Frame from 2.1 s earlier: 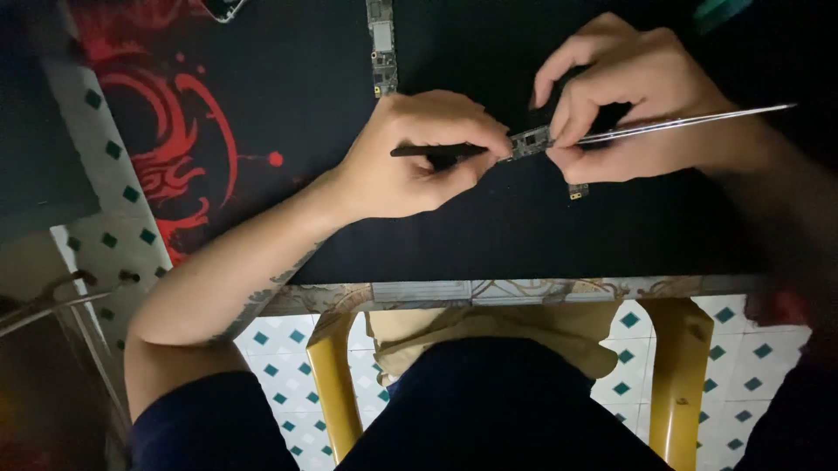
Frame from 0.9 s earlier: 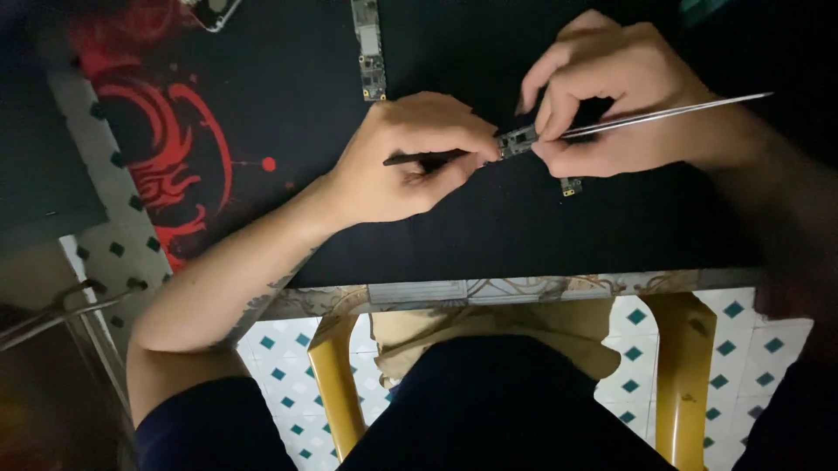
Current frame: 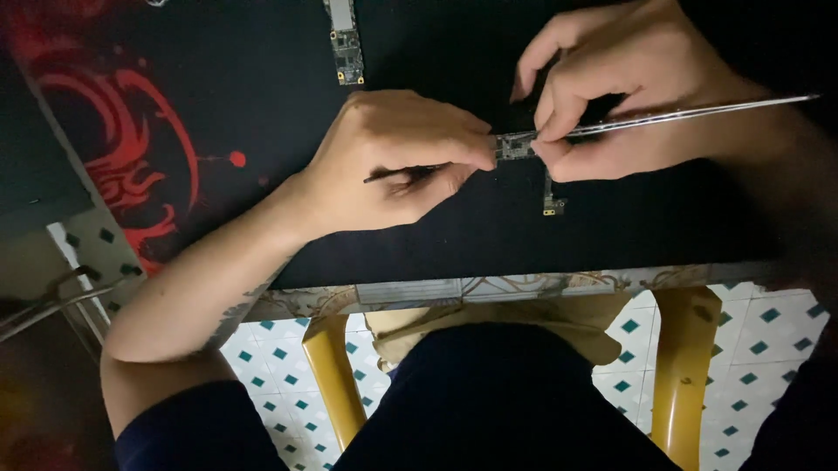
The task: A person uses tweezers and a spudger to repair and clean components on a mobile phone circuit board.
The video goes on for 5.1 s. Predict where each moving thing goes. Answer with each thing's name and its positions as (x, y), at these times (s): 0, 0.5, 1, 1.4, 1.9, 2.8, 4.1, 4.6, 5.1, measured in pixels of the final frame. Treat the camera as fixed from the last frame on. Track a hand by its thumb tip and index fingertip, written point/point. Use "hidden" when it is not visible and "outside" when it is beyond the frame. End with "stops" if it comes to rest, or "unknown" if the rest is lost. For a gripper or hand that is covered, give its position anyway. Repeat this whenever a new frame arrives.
metal tweezers: (674, 115) (662, 122) (659, 117) (656, 118) (657, 115) (656, 115) (653, 108) stops
right hand: (529, 152)/(554, 137) (528, 159)/(547, 148) (534, 155)/(559, 152) (536, 158)/(557, 152) (536, 156)/(557, 154) (537, 156)/(556, 151) (538, 148)/(556, 134) stops

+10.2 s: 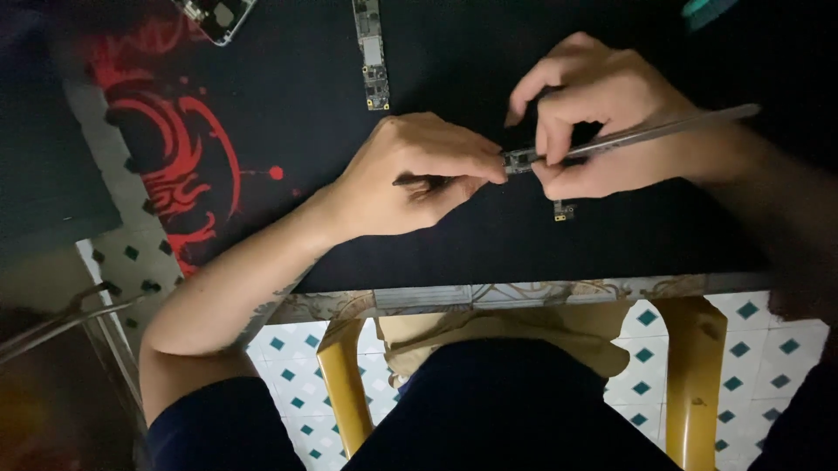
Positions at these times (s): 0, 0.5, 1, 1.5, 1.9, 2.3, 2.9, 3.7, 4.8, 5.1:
metal tweezers: (644, 133) (642, 125) (643, 123) (646, 121) (646, 120) (648, 119) (647, 125) (646, 120) (649, 112) (636, 113)
black spudger: (429, 179) (426, 179) (425, 180) (429, 177) (429, 178) (427, 178) (430, 180) (428, 179) (430, 179) (399, 202)
right hand: (537, 171)/(560, 159) (537, 170)/(555, 158) (537, 170)/(557, 158) (538, 163)/(561, 150) (538, 163)/(561, 150) (542, 164)/(562, 149) (541, 171)/(561, 160) (540, 164)/(564, 155) (542, 159)/(566, 149) (528, 104)/(532, 83)

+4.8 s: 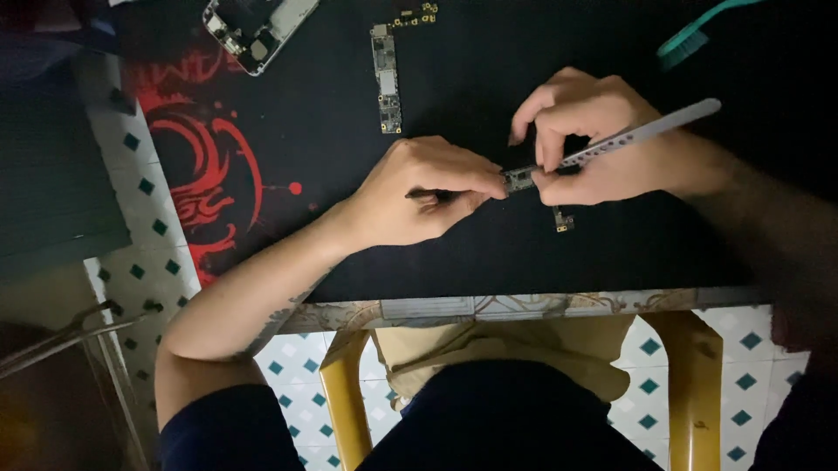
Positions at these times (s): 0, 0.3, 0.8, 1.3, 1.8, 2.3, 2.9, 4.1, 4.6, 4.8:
metal tweezers: (628, 137) (616, 137) (544, 232) (548, 175) (574, 163) (572, 170) (596, 128) (590, 171) (595, 141) (608, 137)
black spudger: (436, 194) (409, 211) (401, 189) (418, 183) (434, 184) (438, 196) (414, 203) hidden hidden (426, 238)
L-shaped phone circuit board: (519, 181) (514, 180) (504, 172) (514, 194) (518, 202) (519, 208) (518, 181) (523, 193) stops
left hand: (492, 191)/(503, 197) (485, 183)/(501, 189) (463, 155)/(478, 153) (473, 156)/(488, 157) (489, 169)/(497, 172) (489, 184)/(497, 193) (489, 185)/(502, 187) (511, 244)/(509, 238) (509, 225)/(516, 216) (507, 214)/(520, 198)
right hand: (537, 179)/(557, 169) (523, 130)/(526, 111) (496, 210)/(507, 202) (515, 164)/(517, 144) (513, 159)/(521, 147) (522, 167)/(515, 160) (543, 117)/(516, 124) (521, 151)/(522, 167) (527, 140)/(526, 137) (545, 136)/(535, 121)

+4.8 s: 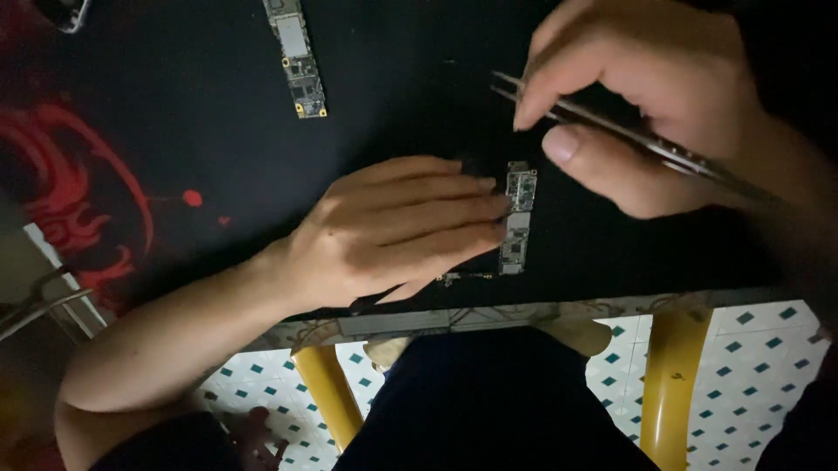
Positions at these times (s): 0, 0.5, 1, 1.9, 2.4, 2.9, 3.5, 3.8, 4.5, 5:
metal tweezers: (642, 141) (690, 153) (671, 161) (675, 198) (674, 194) (681, 189) (680, 185) (680, 197) (675, 186) (680, 175)
black spudger: (373, 298) (383, 305) (392, 311) (408, 248) (406, 256) (404, 260) stops
L-shaped phone circuit board: (517, 222) (513, 288) (503, 300) (514, 251) (515, 260) (516, 262) stops
left hand: (486, 251)/(504, 234) (492, 291)/(505, 306) (473, 258)/(507, 248) (481, 240)/(500, 232) (485, 243)/(505, 239) (483, 247)/(503, 243) (484, 249)/(504, 249) (486, 251)/(506, 247) (484, 251)/(504, 251) (481, 251)/(501, 251)
right hand: (542, 133)/(527, 106) (560, 105)/(531, 87) (545, 124)/(545, 86) (535, 219)/(567, 216) (543, 215)/(569, 213) (537, 216)/(567, 213) (542, 214)/(569, 215) (540, 221)/(565, 218) (543, 214)/(569, 219) (543, 214)/(565, 212)

